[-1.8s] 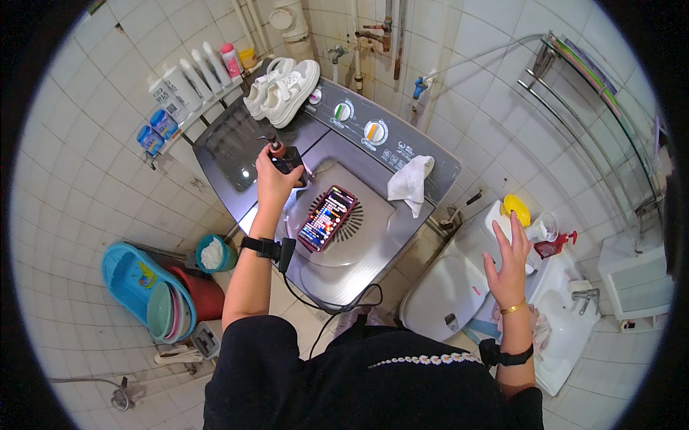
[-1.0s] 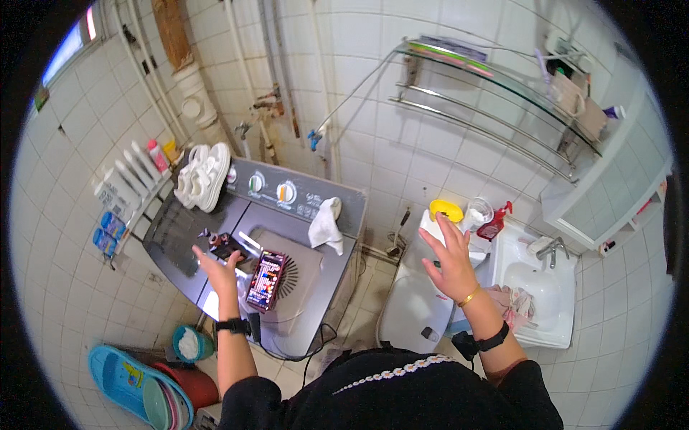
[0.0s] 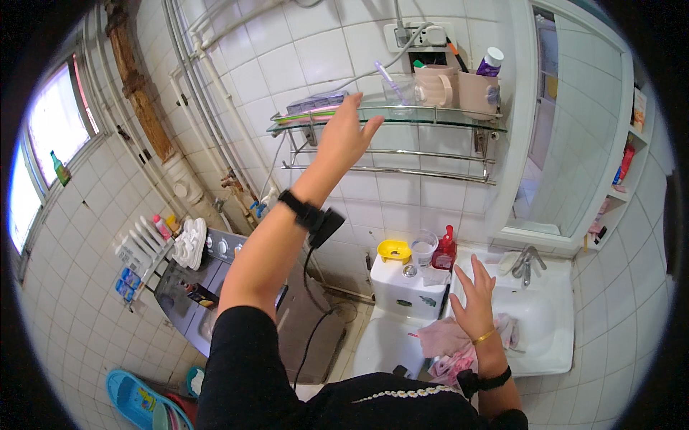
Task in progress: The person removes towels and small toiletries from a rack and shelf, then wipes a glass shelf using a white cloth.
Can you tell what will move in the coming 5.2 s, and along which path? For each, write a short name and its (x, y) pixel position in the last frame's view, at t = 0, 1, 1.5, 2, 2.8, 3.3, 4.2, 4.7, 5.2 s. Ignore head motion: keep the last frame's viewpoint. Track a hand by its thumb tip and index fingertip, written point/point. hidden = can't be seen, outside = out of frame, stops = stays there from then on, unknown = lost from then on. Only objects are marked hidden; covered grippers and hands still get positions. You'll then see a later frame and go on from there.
clear cup with lilac toothbrush: (399, 90) (371, 72) (269, 181) (202, 286) (204, 311) stops
beige ribbed mug with green toothpaste: (436, 87) (436, 87) (436, 87) (436, 87) (436, 87) (436, 87) (436, 87) (450, 81) (440, 76)
left hand: (378, 129)/(357, 104) (383, 81)/(343, 57) (265, 197)/(235, 174) (196, 295)/(177, 282) (196, 318)/(181, 312) (191, 324)/(173, 318) (375, 181)/(374, 165) (464, 96)/(446, 91) (457, 92)/(453, 97)
right hand: (450, 309)/(452, 278) (476, 313)/(482, 283) (404, 307)/(399, 277) (305, 311)/(289, 285) (262, 321)/(247, 298) (275, 321)/(262, 297) (436, 311)/(438, 281) (487, 322)/(495, 293) (500, 329)/(509, 301)

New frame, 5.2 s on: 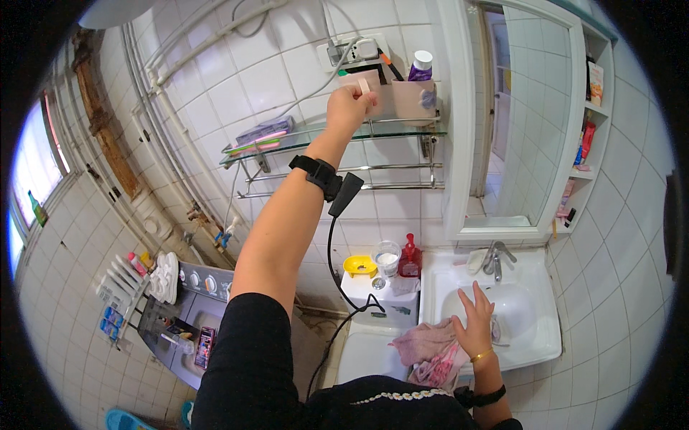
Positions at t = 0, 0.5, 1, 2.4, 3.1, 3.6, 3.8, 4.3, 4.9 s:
beige ribbed mug with green toothpaste: (362, 91) (330, 107) (233, 229) (205, 311) stops
pinkish mug with purple toothpaste: (413, 100) (413, 100) (413, 100) (413, 100) (413, 100) (413, 100) (421, 97) (422, 94) (410, 78)
left hand: (371, 105)/(369, 111) (318, 139)/(318, 139) (218, 268)/(217, 265) (197, 329)/(192, 327) (286, 265)/(281, 249) (403, 123)/(388, 101) (423, 108)/(392, 80) (443, 104)/(401, 73) (436, 87)/(389, 51)
right hand: (452, 330)/(456, 302) (418, 333)/(418, 305) (363, 338)/(353, 310) (282, 345)/(273, 320) (398, 346)/(403, 316) (461, 339)/(471, 311) (468, 336)/(478, 309) (480, 332)/(488, 306) (471, 336)/(480, 309)

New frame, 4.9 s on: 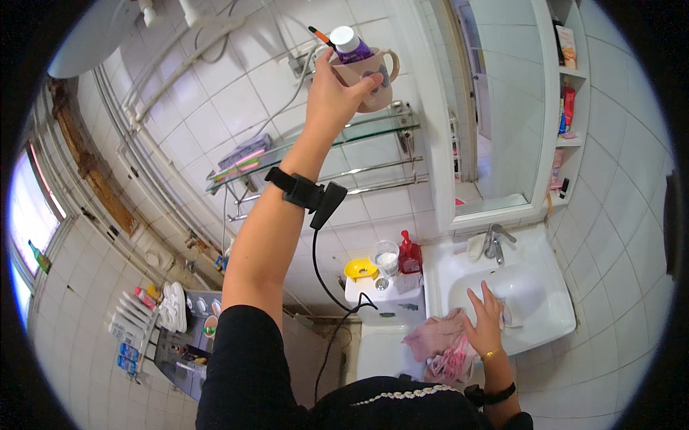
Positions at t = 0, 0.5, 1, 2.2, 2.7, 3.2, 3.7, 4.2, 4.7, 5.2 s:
pinkish mug with purple toothpaste: (363, 82) (275, 201) (223, 314) (230, 346) stops
green toothbrush: (237, 170) (237, 170) (237, 170) (237, 170) (237, 170) (237, 170) (237, 170) (240, 162) (242, 163) (223, 143)
left hand: (375, 89)/(326, 62) (251, 237)/(221, 204) (207, 336)/(184, 321) (214, 363)/(196, 354) (215, 382)/(190, 368) (213, 319)/(202, 309) (201, 203)/(200, 198) (199, 182)/(204, 179) (206, 182)/(208, 181) (196, 174)/(197, 174)
right hand: (463, 329)/(467, 302) (405, 337)/(399, 311) (305, 354)/(290, 332) (259, 371)/(244, 349) unknown

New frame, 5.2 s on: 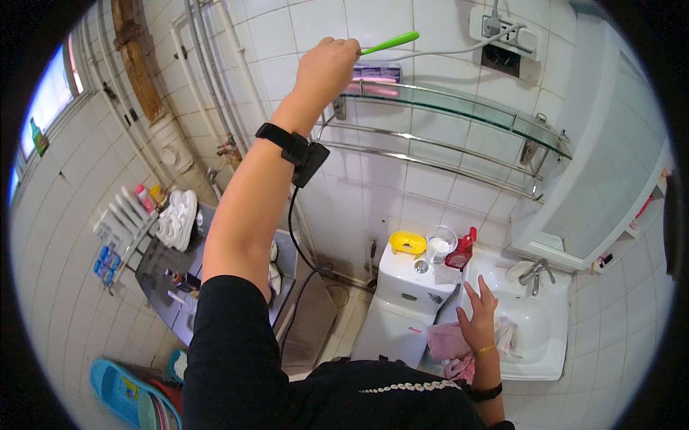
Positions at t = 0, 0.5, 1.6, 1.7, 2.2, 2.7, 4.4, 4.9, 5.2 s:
green toothbrush: (377, 47) (315, 183) (232, 305) (233, 306) (233, 316) stops
pink toothbrush: (366, 80) (366, 80) (366, 80) (366, 80) (366, 80) (366, 80) (333, 68) (161, 241) (184, 290)
left hand: (348, 64)/(348, 66) (292, 222)/(288, 217) (220, 324)/(220, 322) (222, 324)/(221, 322) (203, 316)/(199, 311) (301, 186)/(297, 175) (311, 101)/(306, 93) (165, 276)/(161, 272) (189, 317)/(187, 317)
right hand: (457, 323)/(463, 295) (414, 337)/(409, 311) (312, 361)/(304, 337) (311, 359)/(303, 334) (330, 345)/(321, 319) (405, 336)/(404, 308) (419, 328)/(419, 302) (360, 342)/(348, 318) (342, 350)/(330, 326)

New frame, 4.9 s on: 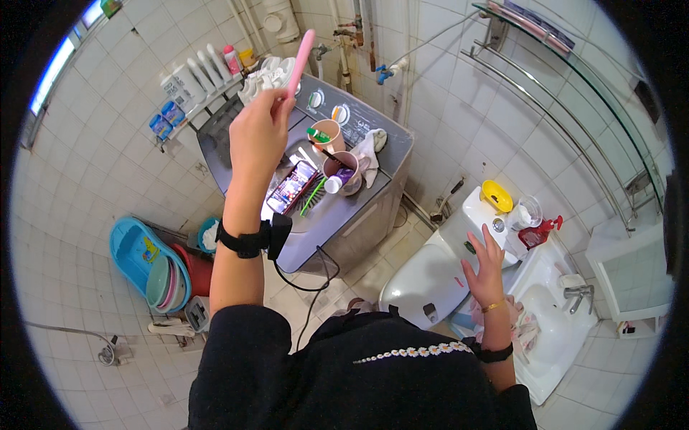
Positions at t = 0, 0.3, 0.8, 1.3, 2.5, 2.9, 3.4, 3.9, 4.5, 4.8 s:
pink toothbrush: (298, 70) (286, 147) (324, 189) (323, 187) (321, 202) stops
pale pink toothbrush: (533, 29) (533, 29) (533, 29) (533, 29) (533, 29) (533, 29) (541, 35) (545, 37) (583, 40) (595, 41)
left hand: (291, 111)/(285, 106) (276, 180)/(272, 180) (307, 207)/(305, 207) (309, 204)/(305, 205) (574, 63)/(570, 60) (567, 31)/(564, 29) (549, 31)/(548, 31) (550, 32)/(549, 34) (583, 41)/(582, 38) (594, 51)/(592, 41)
right hand: (464, 274)/(469, 244) (445, 275)/(449, 245) (432, 286)/(437, 255) (443, 291)/(453, 259) (521, 295)/(537, 270) (537, 296)/(552, 274) (541, 292)/(555, 270) (539, 297)/(552, 276) (534, 306)/(549, 284) (522, 296)/(536, 272)

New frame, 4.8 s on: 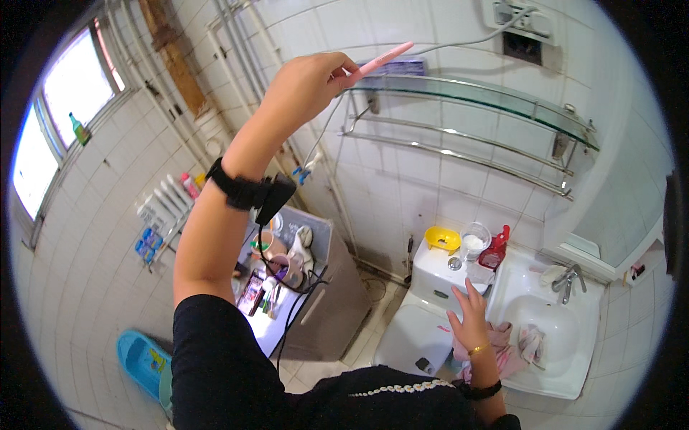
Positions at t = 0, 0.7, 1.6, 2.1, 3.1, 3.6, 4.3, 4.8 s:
pale pink toothbrush: (375, 64) (222, 273) (251, 289) (218, 323) hidden hidden hidden hidden
left hand: (347, 90)/(347, 79) (219, 296)/(218, 291) (244, 305)/(243, 304) (226, 283)/(225, 276) (380, 68)/(380, 68) (383, 73)/(385, 71) (384, 80)/(385, 70) (380, 76)/(387, 64)
right hand: (447, 325)/(451, 299) (358, 332)/(348, 307) (350, 349)/(345, 322) (365, 341)/(360, 313) (463, 324)/(470, 296) (474, 313)/(481, 288) (475, 317)/(482, 291) (471, 325)/(479, 299)

